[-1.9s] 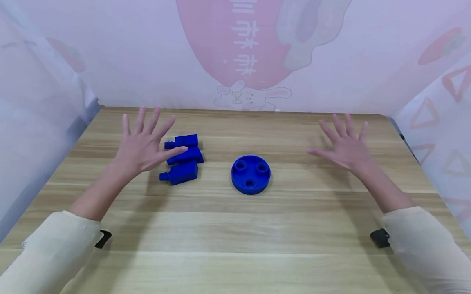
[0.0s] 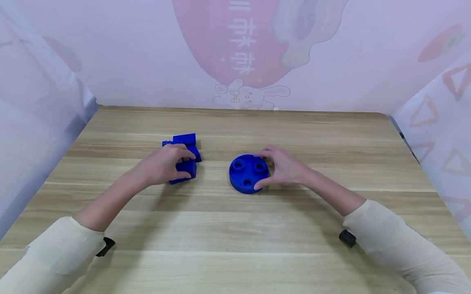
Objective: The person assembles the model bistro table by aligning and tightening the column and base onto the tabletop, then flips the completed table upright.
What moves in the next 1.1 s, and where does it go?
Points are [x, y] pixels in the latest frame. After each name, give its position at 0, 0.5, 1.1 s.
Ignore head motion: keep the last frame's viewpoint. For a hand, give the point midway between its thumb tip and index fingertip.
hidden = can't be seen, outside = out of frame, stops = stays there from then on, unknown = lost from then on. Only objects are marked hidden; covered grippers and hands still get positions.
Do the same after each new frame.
blue threaded table leg: [183, 171] [196, 165] [221, 161]
left hand: [185, 168] [196, 160] [214, 155]

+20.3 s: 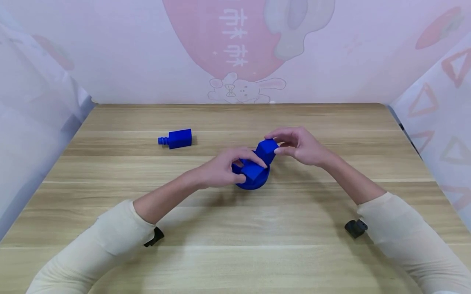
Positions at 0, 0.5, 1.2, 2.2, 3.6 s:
left hand: [247, 171] [251, 170] [243, 172] [237, 167] [246, 161]

